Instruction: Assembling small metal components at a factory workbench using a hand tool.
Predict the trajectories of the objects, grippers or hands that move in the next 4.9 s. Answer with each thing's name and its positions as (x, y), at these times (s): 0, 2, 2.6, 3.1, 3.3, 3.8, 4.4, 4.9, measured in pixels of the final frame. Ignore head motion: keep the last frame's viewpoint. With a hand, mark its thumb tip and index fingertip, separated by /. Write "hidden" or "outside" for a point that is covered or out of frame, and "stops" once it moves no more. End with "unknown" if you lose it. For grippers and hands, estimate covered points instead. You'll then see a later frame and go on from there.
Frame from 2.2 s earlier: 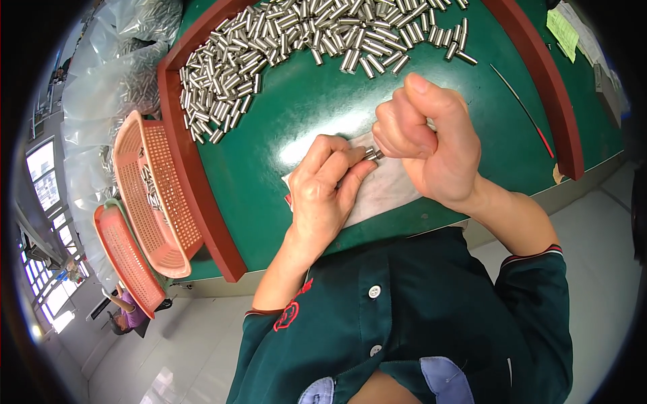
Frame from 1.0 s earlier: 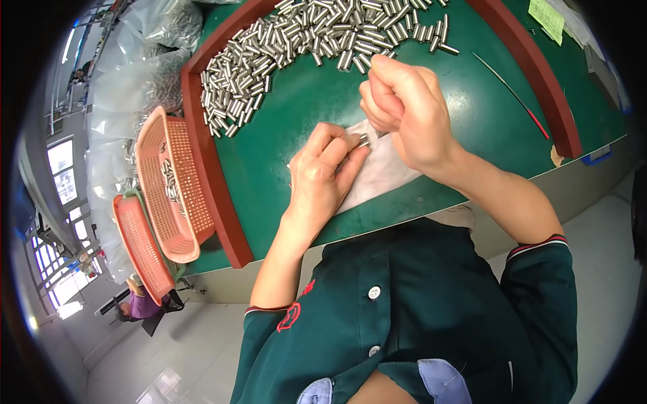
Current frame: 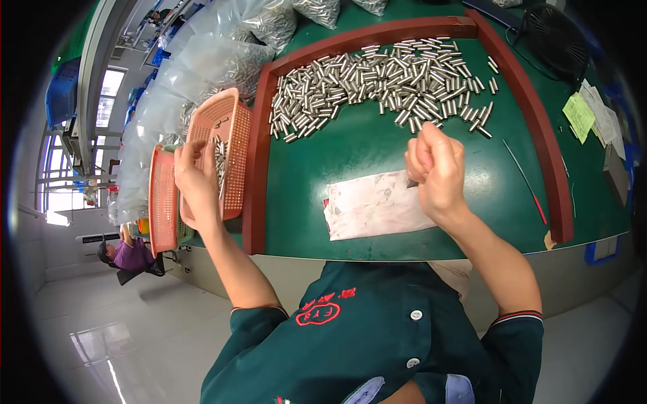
flat metal hand tool: (412, 183) (395, 171) (389, 167) (390, 175) (395, 175) (395, 178) (397, 175) (402, 173)
small steel pin: hidden (395, 187) (394, 190) (392, 185) (336, 137) hidden hidden hidden
small steel pin: hidden hidden hidden hidden hidden (338, 109) (391, 190) (396, 190)
left hand: (207, 146)/(202, 145) (387, 192)/(387, 186) (385, 195)/(385, 190) (385, 188)/(383, 181) (323, 126)/(338, 135) (333, 117)/(328, 112) (375, 213)/(377, 200) (389, 195)/(386, 192)
right hand: (424, 127)/(430, 169) (435, 127)/(433, 172) (419, 137)/(423, 186) (417, 143)/(421, 188) (419, 136)/(425, 181) (419, 135)/(425, 179) (424, 127)/(429, 169) (433, 129)/(437, 173)

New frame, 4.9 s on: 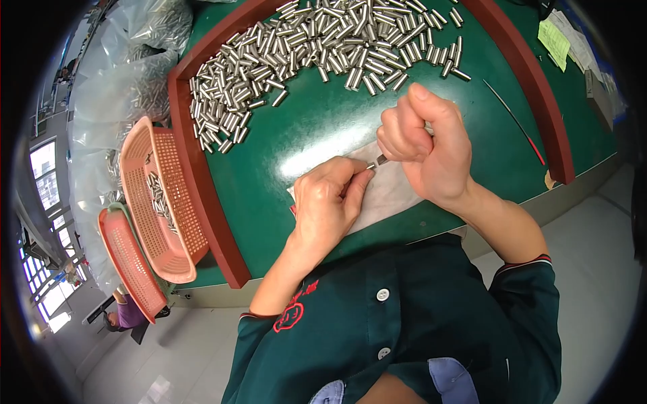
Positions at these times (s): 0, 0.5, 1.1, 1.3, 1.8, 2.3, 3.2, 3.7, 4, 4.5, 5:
small steel pin: hidden hidden hidden hidden hidden hidden (356, 175) (370, 172) (370, 172) (372, 174) hidden
left hand: (364, 174)/(359, 172) (363, 175)/(360, 174) (364, 177)/(359, 176) (365, 178)/(361, 178) (358, 171)/(354, 171) (281, 99)/(271, 108) (356, 185)/(344, 178) (364, 180)/(357, 179) stops
right hand: (411, 91)/(427, 146) (410, 88)/(424, 151) (411, 95)/(423, 160) (404, 104)/(419, 167) (389, 132)/(399, 177) (392, 109)/(413, 161) (409, 90)/(427, 148) (407, 94)/(423, 155) (407, 94)/(423, 155) (405, 102)/(421, 165) (382, 137)/(380, 183)

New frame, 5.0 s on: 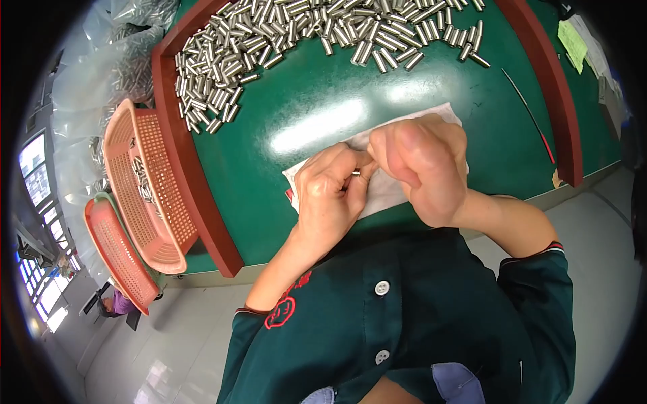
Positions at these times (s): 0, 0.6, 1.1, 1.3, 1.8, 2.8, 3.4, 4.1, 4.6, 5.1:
flat metal hand tool: (388, 159) (390, 162) (392, 159) (393, 158) (376, 154) hidden hidden (401, 132) (390, 146) (387, 146)
small steel pin: hidden hidden (332, 101) (362, 148) (365, 150) (366, 149) (231, 138) (374, 149) stops
left hand: (366, 167)/(361, 167) (258, 120)/(270, 124) (325, 109)/(316, 106) (355, 159)/(348, 158) (357, 158)/(352, 156) (355, 160)/(348, 161) (221, 152)/(227, 139) (370, 158)/(360, 153) (365, 159)/(356, 158) (364, 160)/(357, 158)
right hand: (406, 129)/(395, 178) (416, 99)/(433, 159) unknown

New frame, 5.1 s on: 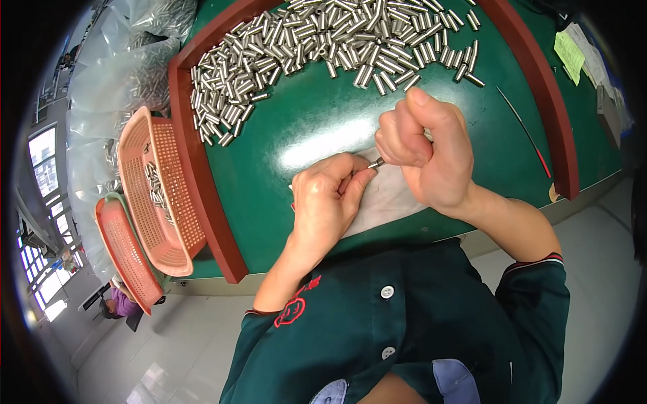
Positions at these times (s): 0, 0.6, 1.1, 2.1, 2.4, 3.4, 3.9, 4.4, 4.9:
flat metal hand tool: (380, 161) (371, 159) (375, 159) (386, 158) (388, 156) (393, 151) (394, 152) stops
small steel pin: (372, 165) (372, 166) (374, 166) (334, 153) (343, 156) (355, 172) (360, 178) (331, 180) (333, 170)
left hand: (364, 174)/(357, 173) (365, 174)/(357, 176) (366, 174)/(360, 176) (329, 163)/(337, 144) (352, 166)/(341, 150) (353, 167)/(354, 159) (365, 185)/(356, 167) (325, 176)/(332, 165) (325, 167)/(330, 158)
right hand: (415, 88)/(429, 153) (409, 100)/(426, 166) (420, 90)/(431, 157) (441, 87)/(444, 151) unknown

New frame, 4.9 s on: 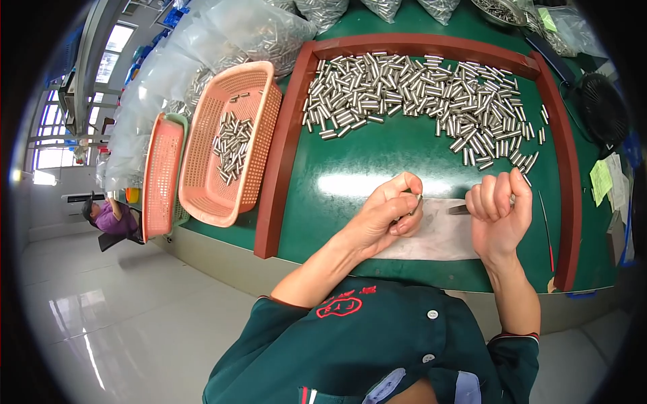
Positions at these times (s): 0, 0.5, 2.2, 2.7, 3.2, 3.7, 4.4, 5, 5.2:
small steel pin: (417, 202) (418, 197) (419, 231) (433, 218) (431, 217) (431, 217) (432, 220) (432, 215) hidden
left hand: (414, 197)/(417, 193) (416, 200)/(414, 194) (434, 240)/(423, 223) (425, 224)/(419, 220) (427, 221)/(421, 215) (426, 222)/(421, 216) (426, 223)/(420, 222) (425, 215)/(419, 216) (331, 178)/(328, 177)

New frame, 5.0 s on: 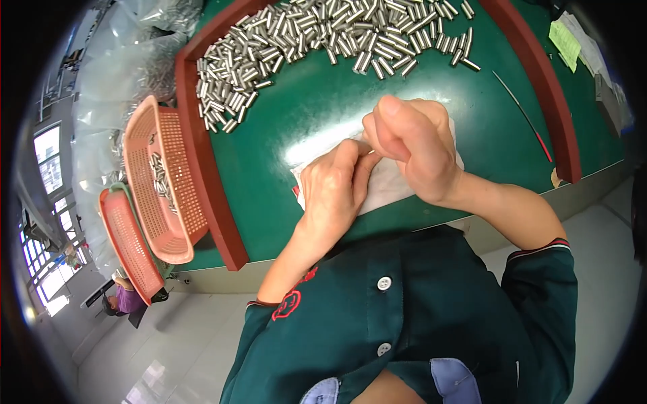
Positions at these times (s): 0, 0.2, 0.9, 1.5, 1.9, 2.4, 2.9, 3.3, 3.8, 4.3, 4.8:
flat metal hand tool: hidden hidden (378, 154) (381, 149) (383, 148) (385, 147) (382, 148) (379, 149) (386, 149) (392, 149) (399, 148)
small steel pin: hidden hidden hidden (336, 127) (345, 126) (368, 149) (361, 144) stops
small steel pin: hidden hidden hidden (339, 133) (351, 143) (367, 157) (373, 156) (372, 155) (372, 156) (369, 156) (365, 155)
left hand: (365, 156)/(357, 160) (233, 174)/(232, 174) (226, 133)/(221, 128) (329, 139)/(323, 129) (338, 140)/(335, 131) (366, 167)/(362, 152) (360, 166)/(364, 159) stops
right hand: (383, 111)/(394, 153) (393, 94)/(416, 147) (391, 93)/(416, 144) (394, 80)/(419, 138) (394, 81)/(419, 137) (401, 74)/(424, 132) (409, 78)/(428, 138) (404, 79)/(423, 142) (401, 96)/(420, 156) (389, 119)/(388, 175) (431, 74)/(441, 137)

